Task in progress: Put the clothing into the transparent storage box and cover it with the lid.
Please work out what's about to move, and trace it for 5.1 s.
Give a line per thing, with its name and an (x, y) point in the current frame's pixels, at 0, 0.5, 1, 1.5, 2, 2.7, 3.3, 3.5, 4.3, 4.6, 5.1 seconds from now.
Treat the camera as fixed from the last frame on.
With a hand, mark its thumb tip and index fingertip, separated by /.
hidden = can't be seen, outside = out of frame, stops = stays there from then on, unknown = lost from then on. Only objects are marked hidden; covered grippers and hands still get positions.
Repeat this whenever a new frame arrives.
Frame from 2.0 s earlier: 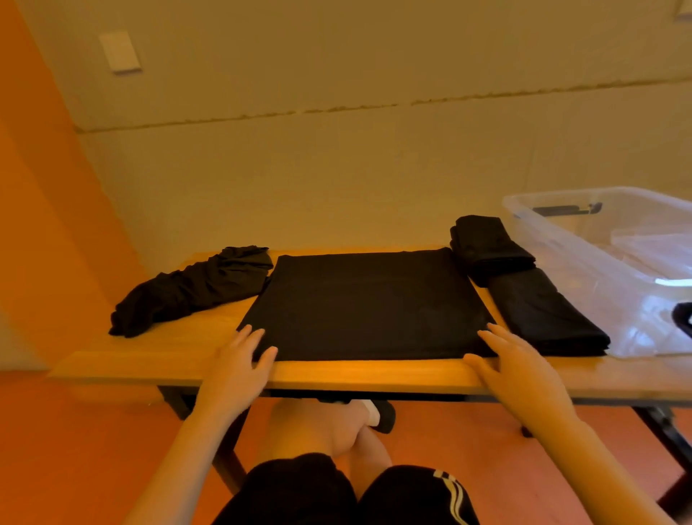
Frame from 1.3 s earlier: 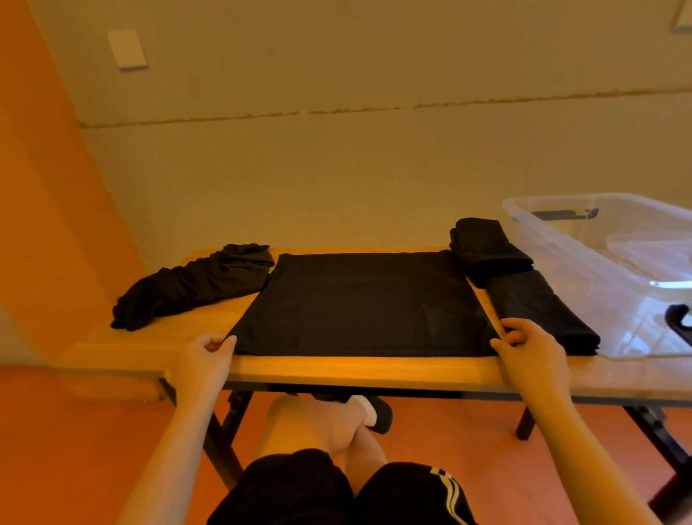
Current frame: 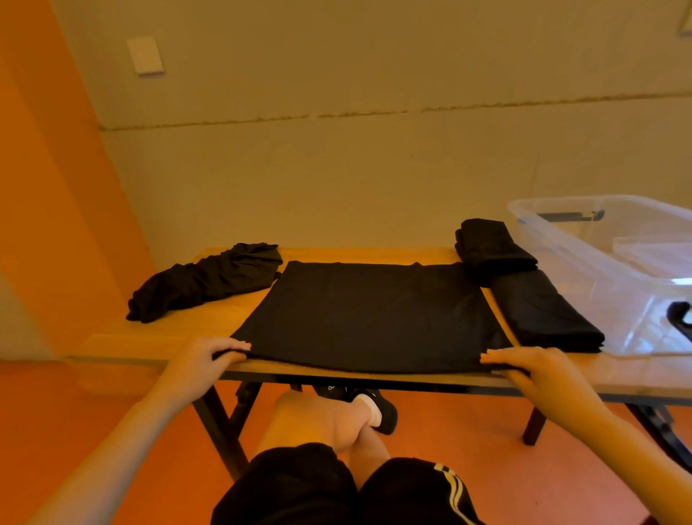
black T-shirt with white label: (374, 318) (359, 226) (353, 196) (357, 186) (349, 228) (349, 292) (352, 294) (353, 302) (360, 304) (368, 316) (370, 319)
left hand: (238, 352)/(255, 346) (205, 163)/(211, 165) (186, 87)/(194, 95) (170, 74)/(180, 77) (163, 102)/(173, 107) (251, 221)/(251, 222) (316, 280)/(306, 271) (315, 283)/(305, 277) (289, 361)/(289, 322) (253, 411)/(279, 357) (244, 369)/(281, 342)
right hand: (501, 383)/(481, 357) (487, 138)/(488, 136) (498, 52)/(491, 60) (519, 57)/(517, 53) (503, 71)/(500, 70) (411, 213)/(413, 208) (376, 277)/(385, 265) (382, 293)/(389, 273) (433, 357)/(409, 315) (421, 356)/(430, 355) (470, 419)/(437, 324)

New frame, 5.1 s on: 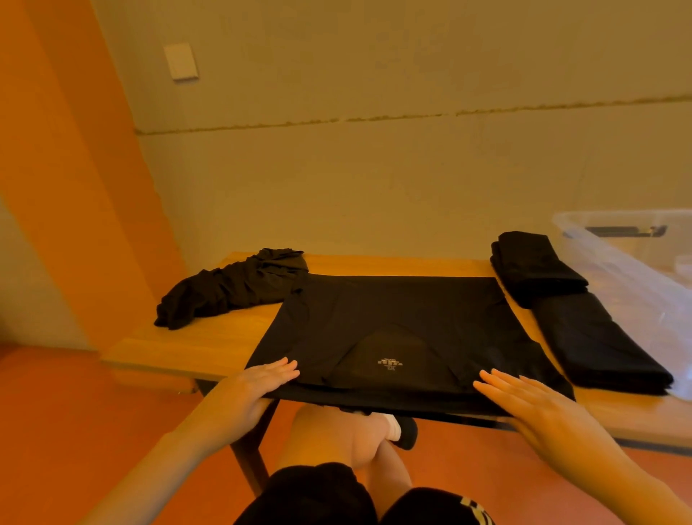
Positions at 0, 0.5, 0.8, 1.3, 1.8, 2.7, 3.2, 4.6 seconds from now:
black T-shirt with white label: (400, 341) (399, 327) (394, 328) (387, 313) (386, 318) (389, 351) (388, 346) (424, 326)
left hand: (267, 387)/(306, 361) (268, 327)/(271, 342) (257, 325)/(262, 338) (275, 267)/(277, 271) (345, 311)/(342, 294) (278, 310)/(277, 307) (269, 299)/(271, 300) (366, 304)/(365, 285)
right hand: (508, 458)/(473, 351) (525, 338)/(529, 344) (542, 324)/(529, 323) (495, 266)/(493, 265) (433, 318)/(432, 293) (482, 309)/(484, 301) (485, 292)/(483, 284) (449, 328)/(460, 300)

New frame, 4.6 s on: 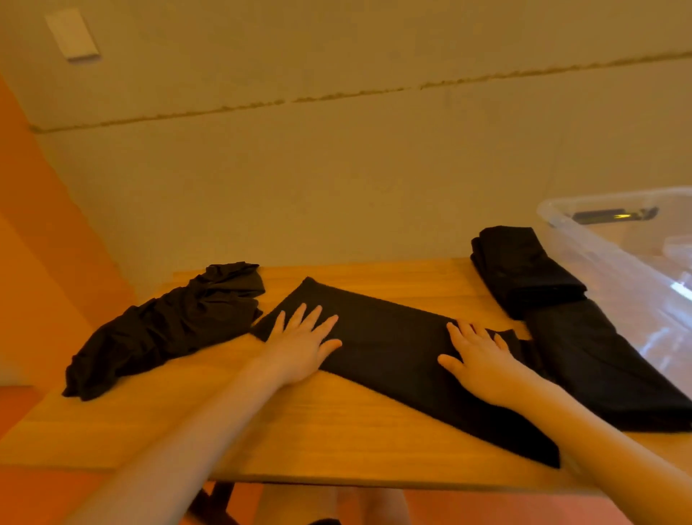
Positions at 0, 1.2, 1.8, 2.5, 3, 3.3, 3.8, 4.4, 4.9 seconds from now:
black T-shirt with white label: (405, 355) (374, 354) (366, 354) (377, 359) (377, 360) (385, 359) (385, 375) (399, 397) (384, 344)
left hand: (335, 336)/(332, 308) (399, 365)/(396, 328) (443, 440)/(433, 399) (459, 410)/(471, 425) (460, 425)/(455, 409) (413, 467)/(398, 388) (346, 488)/(376, 461) (323, 362)/(346, 368) (335, 279)/(339, 284)
right hand: (435, 358)/(445, 318) (445, 391)/(424, 345) (433, 386)/(415, 348) (439, 377)/(421, 345) (441, 387)/(427, 393) (457, 412)/(426, 382) (456, 505)/(436, 450) (470, 401)/(444, 376) (405, 279)/(407, 279)

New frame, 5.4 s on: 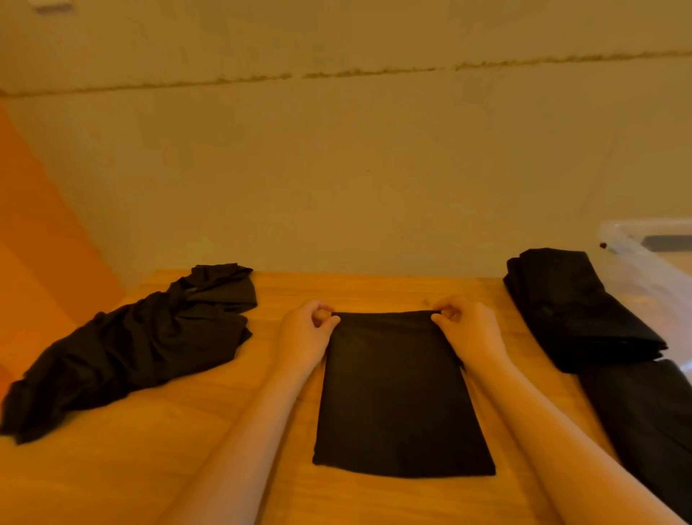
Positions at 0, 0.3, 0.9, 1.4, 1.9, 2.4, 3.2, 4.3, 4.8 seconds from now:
black T-shirt with white label: (397, 392) (402, 393) (392, 394) (386, 395) (398, 404) (387, 383) (377, 386) (362, 397) (389, 398)
left hand: (335, 310)/(332, 302) (377, 338)/(382, 320) (394, 497)/(386, 403) (343, 474)/(351, 424) (338, 353)/(346, 358) (344, 341)/(326, 324) (327, 368)/(323, 387) (325, 348)/(307, 378) (368, 350)/(379, 305)
right hand: (435, 312)/(433, 300) (472, 297)/(469, 305) (426, 510)/(403, 405) (460, 446)/(434, 411) (473, 366)/(463, 377) (450, 354)/(453, 372) (393, 422)/(396, 358) (381, 434)/(382, 375) (399, 346)/(407, 313)

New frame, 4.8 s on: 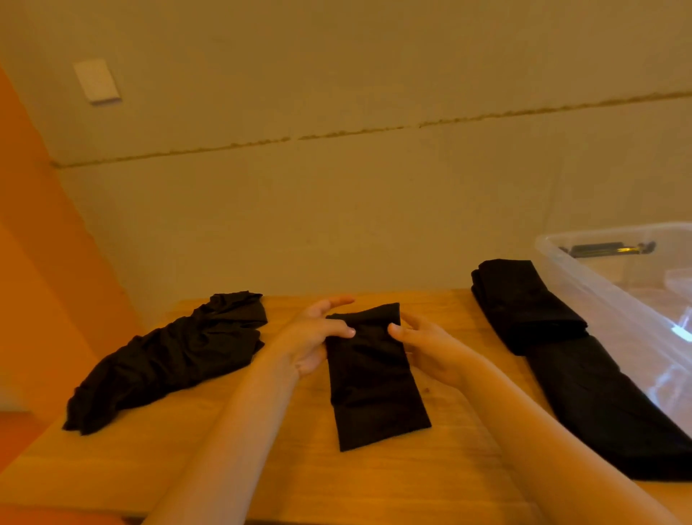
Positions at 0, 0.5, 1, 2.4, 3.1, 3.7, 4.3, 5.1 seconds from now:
black T-shirt with white label: (373, 377) (390, 375) (523, 361) (600, 396) (605, 398) (600, 391) stops
black T-shirt: (168, 359) (168, 359) (168, 359) (168, 359) (168, 359) (168, 359) (168, 359) (245, 351)
left hand: (354, 337)/(361, 303) (396, 308)/(393, 312) (504, 283)/(507, 293) (548, 319)/(530, 327) (606, 369)/(606, 340) (591, 361)/(589, 328) (422, 339)/(421, 304) (298, 376)/(270, 343)
right hand: (374, 328)/(386, 314) (393, 331)/(383, 309) (574, 385)/(561, 371) outside/(689, 464) (607, 403)/(591, 375) (565, 453)/(568, 431) (449, 405)/(452, 358) (287, 368)/(289, 328)

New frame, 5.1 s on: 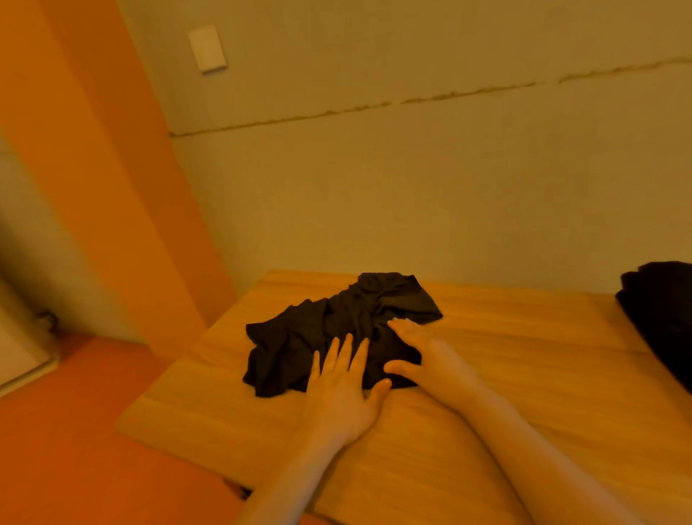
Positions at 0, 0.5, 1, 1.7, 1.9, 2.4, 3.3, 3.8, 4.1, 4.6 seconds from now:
black T-shirt: (335, 333) (311, 334) (312, 330) (314, 266) (334, 262) (407, 235) (595, 362) (567, 361) (541, 327) (503, 303)
black garment: hidden hidden hidden hidden hidden (312, 409) (322, 370) (326, 374) stops
left hand: (397, 374)/(363, 329) (342, 360)/(315, 325) (355, 352)/(352, 325) (332, 171)/(324, 185) (319, 132)/(317, 157) (297, 111)/(323, 142) (408, 348)/(390, 318) (494, 232)/(466, 204) (477, 166)/(492, 185) (452, 150)/(447, 164)
right hand: (382, 361)/(384, 316) (377, 376)/(380, 331) (374, 368)/(382, 320) (345, 166)/(341, 167) (375, 114)/(375, 115) outside (625, 227)/(609, 238) (524, 207)/(519, 210) (585, 235)/(577, 233) (591, 118)/(566, 143)

